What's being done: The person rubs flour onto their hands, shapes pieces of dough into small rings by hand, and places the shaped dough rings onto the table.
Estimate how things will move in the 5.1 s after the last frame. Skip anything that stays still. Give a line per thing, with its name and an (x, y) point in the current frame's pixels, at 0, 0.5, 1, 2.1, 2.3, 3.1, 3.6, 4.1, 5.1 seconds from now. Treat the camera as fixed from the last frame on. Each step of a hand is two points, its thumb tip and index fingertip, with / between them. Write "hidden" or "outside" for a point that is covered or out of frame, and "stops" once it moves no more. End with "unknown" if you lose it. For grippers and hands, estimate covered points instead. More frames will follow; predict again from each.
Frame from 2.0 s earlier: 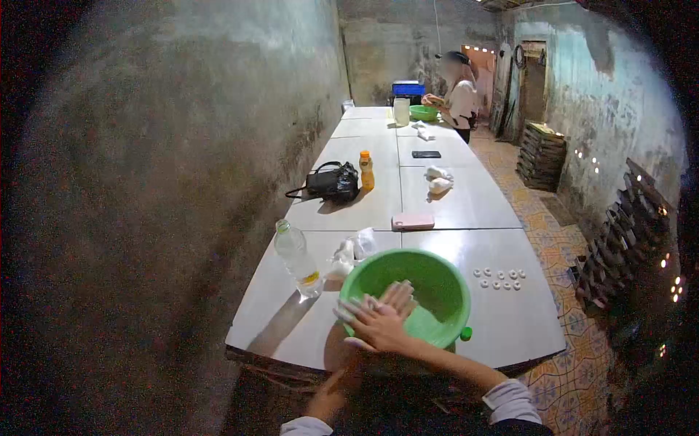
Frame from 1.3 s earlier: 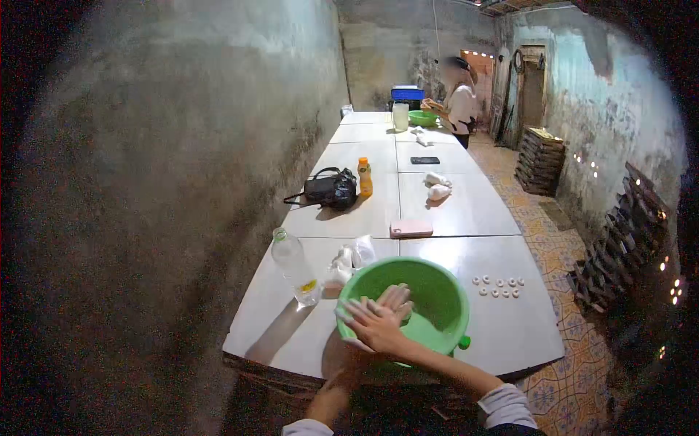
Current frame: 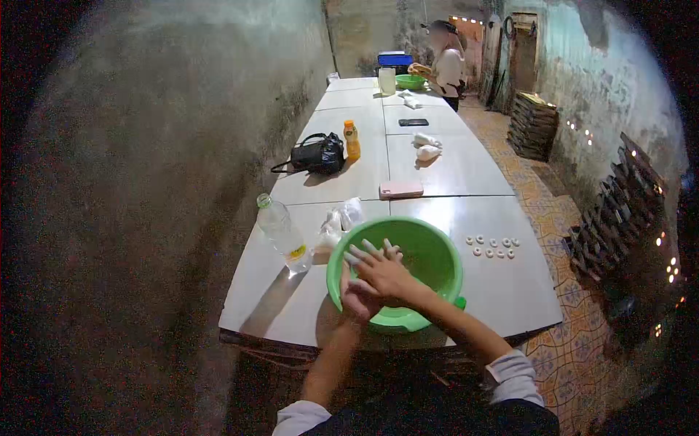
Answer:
left hand: (342, 258)/(382, 240) (353, 258)/(392, 244) (354, 261)/(397, 249) (323, 253)/(371, 230) (321, 253)/(371, 229) (315, 256)/(370, 229) unknown
right hand: (343, 287)/(339, 254) (337, 302)/(327, 269) (336, 286)/(331, 253) (370, 337)/(367, 288) (369, 340)/(365, 292) (367, 343)/(362, 293) (379, 338)/(375, 296) (387, 348)/(385, 300) (376, 346)/(375, 295)

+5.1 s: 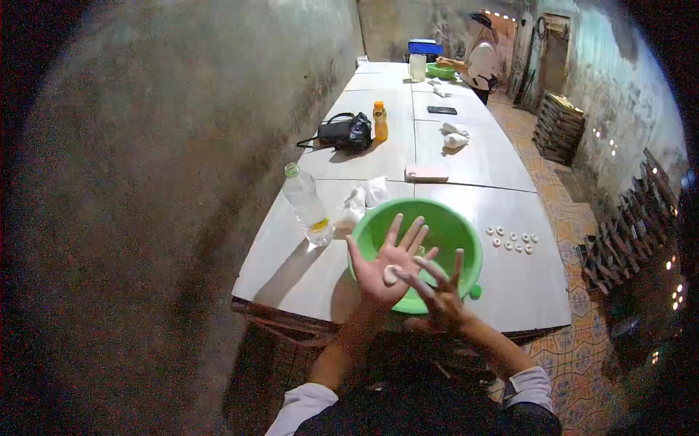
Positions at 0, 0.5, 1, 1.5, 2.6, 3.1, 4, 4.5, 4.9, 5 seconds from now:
left hand: (346, 232)/(407, 211) (344, 231)/(404, 205) (328, 242)/(387, 200) (325, 241)/(387, 198) unknown
right hand: (394, 321)/(399, 269) (396, 322)/(402, 268) (386, 317)/(411, 260) (381, 322)/(402, 266) (398, 310)/(402, 261) (402, 319)/(405, 270) (390, 321)/(395, 270) (392, 321)/(396, 271) (391, 317)/(392, 266) (393, 313)/(394, 260)

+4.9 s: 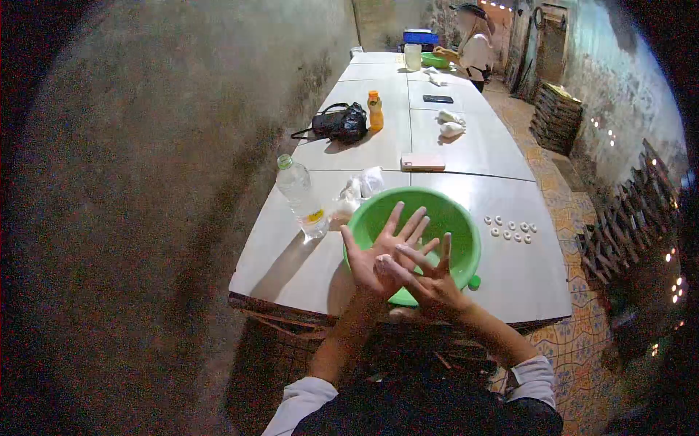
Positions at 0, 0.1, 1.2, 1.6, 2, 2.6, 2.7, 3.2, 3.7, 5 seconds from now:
small white dough piece: (383, 263) (384, 263) (392, 263) (393, 267) (393, 269) (402, 258) (401, 258) (394, 259) (393, 261) hidden
right hand: (387, 310)/(387, 258) (389, 306)/(389, 251) (402, 267)/(398, 257) (404, 269)/(396, 258) (403, 270)/(399, 265) (408, 254)/(408, 232) (411, 251)/(407, 231) (404, 290)/(397, 250) (404, 297)/(396, 261) (381, 256)/(379, 227)

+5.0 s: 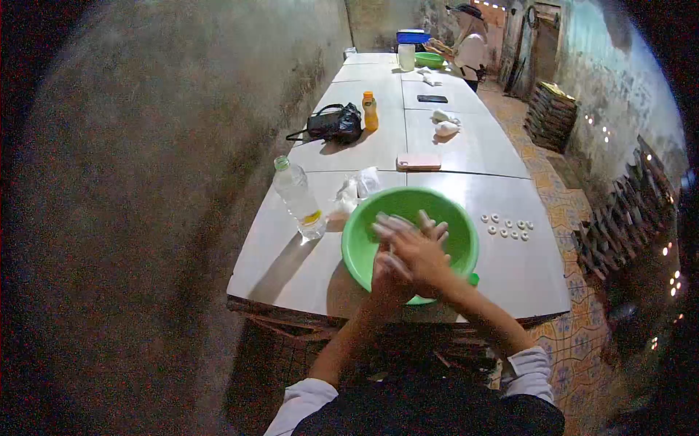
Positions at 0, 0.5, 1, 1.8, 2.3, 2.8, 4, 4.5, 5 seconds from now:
left hand: (404, 239)/(431, 217) (388, 233)/(427, 228) (382, 229)/(419, 220) (387, 238)/(424, 230) (373, 223)/(408, 208) (397, 235)/(430, 222) (391, 237)/(412, 217) (358, 221)/(401, 213) (373, 232)/(408, 224)
right hand: (380, 256)/(378, 227) (359, 271)/(353, 237) (376, 257)/(371, 224) (372, 266)/(366, 233) (401, 268)/(397, 230) (368, 279)/(357, 235) (363, 243)/(353, 210) (394, 268)/(379, 247) (377, 263)/(366, 228)

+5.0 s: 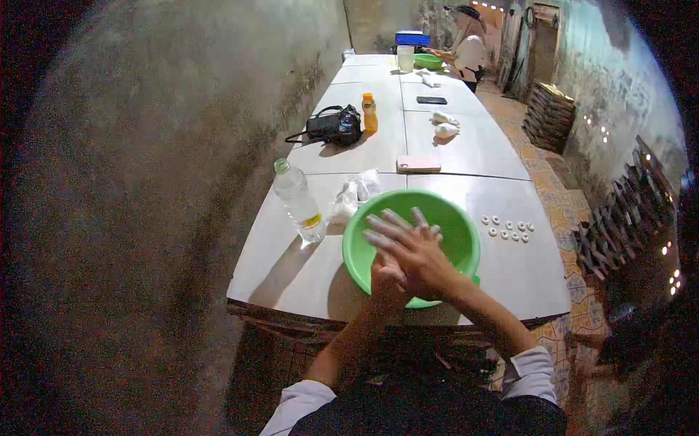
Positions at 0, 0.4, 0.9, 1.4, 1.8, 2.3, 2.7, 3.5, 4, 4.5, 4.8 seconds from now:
left hand: (375, 236)/(410, 227) (385, 233)/(428, 224) (376, 231)/(417, 219) (367, 224)/(383, 207) (368, 226)/(392, 217) unknown
right hand: (380, 267)/(369, 232) (353, 308)/(334, 271) (359, 264)/(350, 232) (357, 268)/(347, 235) (387, 227)/(381, 196) (395, 263)/(382, 236) (395, 273)/(386, 238) (395, 299)/(388, 245) (399, 299)/(395, 242) (406, 253)/(404, 241) (405, 259)/(407, 252)

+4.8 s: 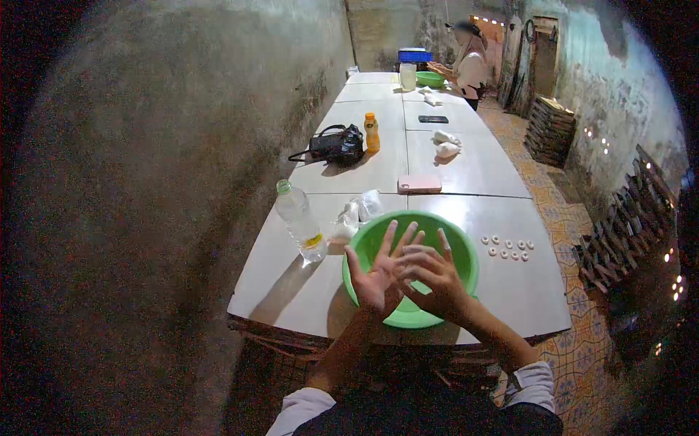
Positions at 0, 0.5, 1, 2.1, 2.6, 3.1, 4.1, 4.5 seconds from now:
small white dough piece: (393, 277) (388, 286) (386, 283) (393, 283) (384, 269) (389, 267) (399, 264) (397, 260)
left hand: (340, 241)/(398, 217) (355, 240)/(411, 224) (354, 241)/(408, 224) (358, 238)/(416, 220) (353, 226)/(408, 213) unknown
right hand: (402, 281)/(404, 274) (397, 299)/(390, 272) (391, 314)/(386, 280) (394, 316)/(393, 275) (381, 300)/(383, 257) (378, 295)/(378, 260) (400, 292)/(402, 257) (393, 291)/(394, 254)

